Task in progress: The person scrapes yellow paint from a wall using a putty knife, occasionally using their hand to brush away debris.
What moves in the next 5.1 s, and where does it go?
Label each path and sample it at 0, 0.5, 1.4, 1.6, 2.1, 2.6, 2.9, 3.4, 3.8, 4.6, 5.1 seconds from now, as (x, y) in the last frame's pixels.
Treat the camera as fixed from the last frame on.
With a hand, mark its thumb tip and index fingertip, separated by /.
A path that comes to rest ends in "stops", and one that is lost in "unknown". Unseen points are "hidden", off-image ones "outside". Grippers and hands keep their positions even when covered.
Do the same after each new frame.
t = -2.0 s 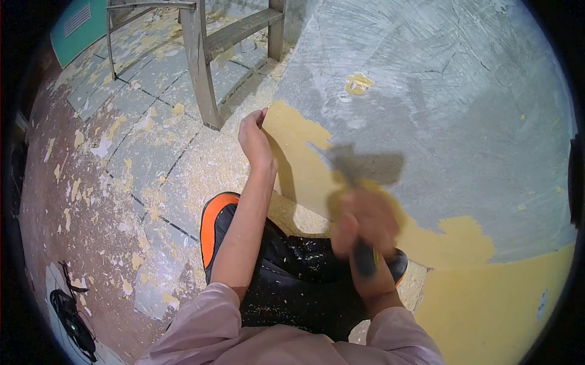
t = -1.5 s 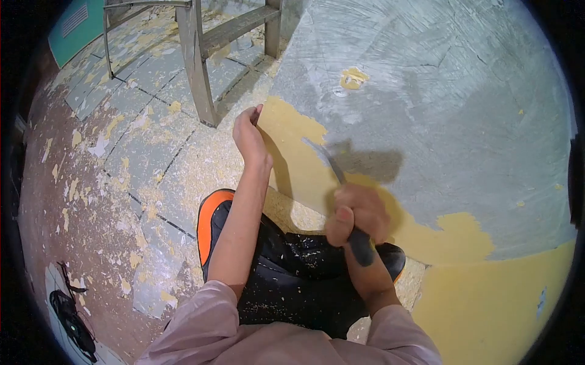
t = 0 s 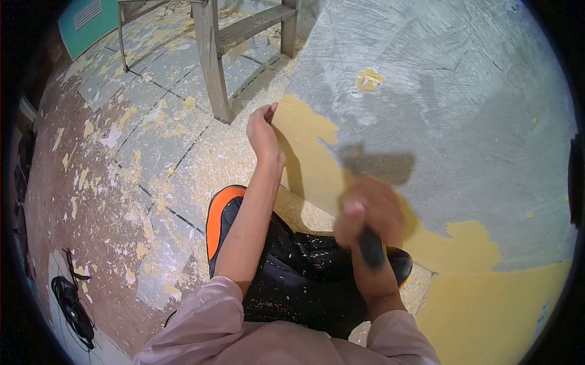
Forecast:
putty knife with black and yellow handle: (359, 201) (355, 193) (361, 204) (368, 212) (362, 204) (337, 191) (355, 196) (393, 227) (389, 229) (358, 232) (344, 207)
left hand: (264, 110)/(272, 106) (264, 109)/(272, 105) (262, 110)/(271, 106) (261, 109)/(271, 105) (264, 108)/(271, 105) (261, 111)/(271, 106) (260, 107)/(272, 103) (315, 155)/(312, 150) (361, 214)/(377, 221) (351, 193)/(357, 210) (328, 165)/(339, 181)
right hand: (354, 220)/(349, 227) (338, 205)/(344, 215) (343, 220)/(352, 241) (340, 210)/(344, 218) (326, 217)/(345, 231) (325, 212)/(336, 226) (329, 207)/(341, 222) (405, 248)/(395, 240) (427, 257)/(411, 240) (362, 245)/(354, 237) (354, 228)/(346, 213)

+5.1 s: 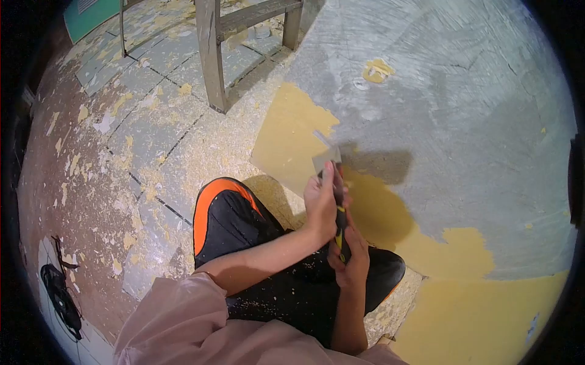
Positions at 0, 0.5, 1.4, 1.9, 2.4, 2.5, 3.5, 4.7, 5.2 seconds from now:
putty knife with black and yellow handle: (339, 206) (334, 199) (338, 203) (330, 196) (323, 187) (337, 203) (328, 195) (334, 196) (327, 196)
left hand: (325, 160)/(336, 178) (321, 147)/(328, 171) (335, 151)/(338, 174) (325, 141)/(331, 167) (316, 130)/(326, 155) (331, 144)/(339, 173) (317, 149)/(324, 168) (318, 156)/(332, 169) (314, 141)/(321, 156)
right hand: (348, 228)/(341, 212) (339, 224)/(337, 207) (342, 224)/(340, 204) (337, 226)/(335, 206) (329, 218)/(327, 197) (342, 227)/(337, 207) (338, 217)/(333, 202) (345, 221)/(337, 207) (344, 217)/(334, 203)

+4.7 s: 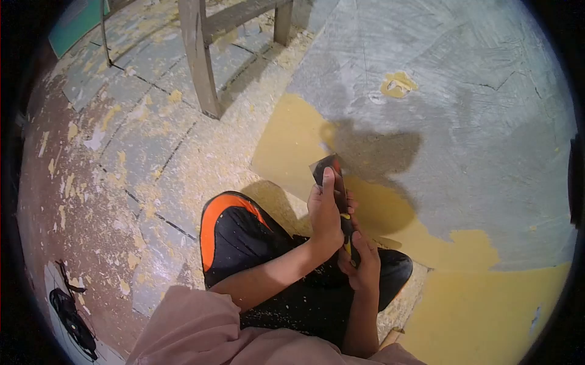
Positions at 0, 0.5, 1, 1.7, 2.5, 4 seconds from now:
putty knife with black and yellow handle: (344, 210) (337, 211) (330, 203) (325, 202) (323, 200) (320, 196)
left hand: (326, 169)/(341, 182) (321, 155)/(329, 169) (316, 154)/(319, 160) (307, 154)/(312, 153) (306, 155)/(316, 158) (309, 144)/(315, 145)
right hand: (356, 233)/(347, 218) (355, 231)/(344, 215) (350, 225)/(333, 209) (335, 224)/(327, 213) (336, 224)/(328, 216) (328, 216)/(317, 209)

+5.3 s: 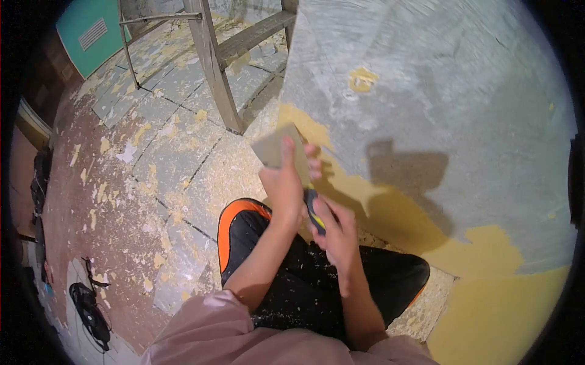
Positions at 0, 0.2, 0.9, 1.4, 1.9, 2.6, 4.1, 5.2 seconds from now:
putty knife with black and yellow handle: (305, 184) (315, 193) (309, 188) (343, 211) (333, 204) (328, 198) (329, 204) (335, 208)
left hand: (291, 138)/(298, 140) (304, 148)/(314, 153) (296, 143)/(308, 150) (325, 163)/(343, 177) (320, 158)/(332, 173) (317, 149)/(328, 169) (315, 147)/(326, 168) (326, 157)/(333, 178)
right hand: (315, 203)/(304, 201) (326, 213)/(318, 208) (318, 210)/(313, 203) (352, 236)/(352, 223) (338, 226)/(341, 210) (332, 222)/(335, 202) (325, 220)/(328, 201) (340, 232)/(341, 214)

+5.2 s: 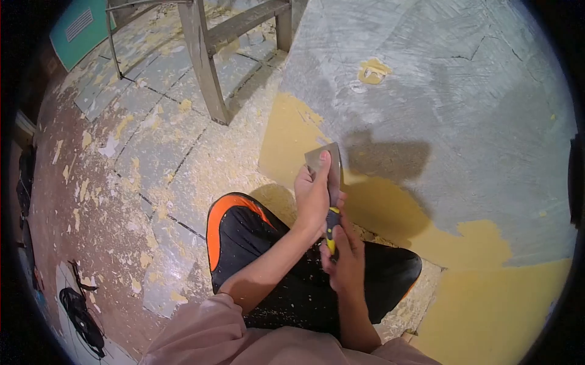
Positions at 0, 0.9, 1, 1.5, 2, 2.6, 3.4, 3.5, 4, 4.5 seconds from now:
putty knife with black and yellow handle: (333, 203) (321, 197) (339, 209) (320, 191) (308, 179) (334, 204) (316, 197) (333, 207) (319, 198) (312, 183)
left hand: (324, 150)/(331, 172) (317, 145)/(321, 166) (327, 153)/(332, 173) (312, 140)/(318, 159) (300, 132)/(307, 154) (324, 149)/(329, 170) (306, 148)/(313, 174) (315, 153)/(322, 177) (310, 149)/(319, 169) (296, 130)/(308, 156)
right hand: (337, 227)/(337, 209) (321, 224)/(324, 203) (335, 228)/(337, 210) (325, 218)/(325, 199) (314, 210)/(317, 188) (336, 225)/(335, 206) (321, 218)/(323, 195) (331, 223)/(333, 203) (327, 228)/(327, 209) (317, 210)/(318, 189)

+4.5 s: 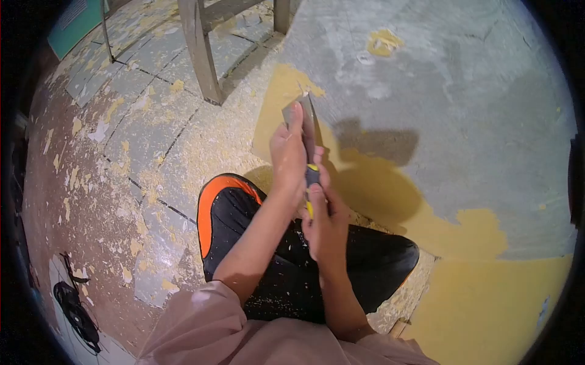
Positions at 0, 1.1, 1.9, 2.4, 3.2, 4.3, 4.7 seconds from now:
putty knife with black and yellow handle: (311, 162) (330, 180) (299, 155) (295, 136) (310, 152) (374, 202) (354, 153)
left hand: (295, 104)/(307, 132) (328, 114)/(331, 142) (290, 95)/(299, 124) (276, 79)/(291, 111) (295, 89)/(307, 120) (338, 172)/(359, 176) (198, 97)/(209, 96)
right hand: (316, 189)/(317, 168) (323, 196)/(324, 176) (301, 188)/(306, 161) (303, 165)/(304, 145) (317, 185)/(317, 161) (414, 225)/(393, 225) (365, 202)/(382, 206)

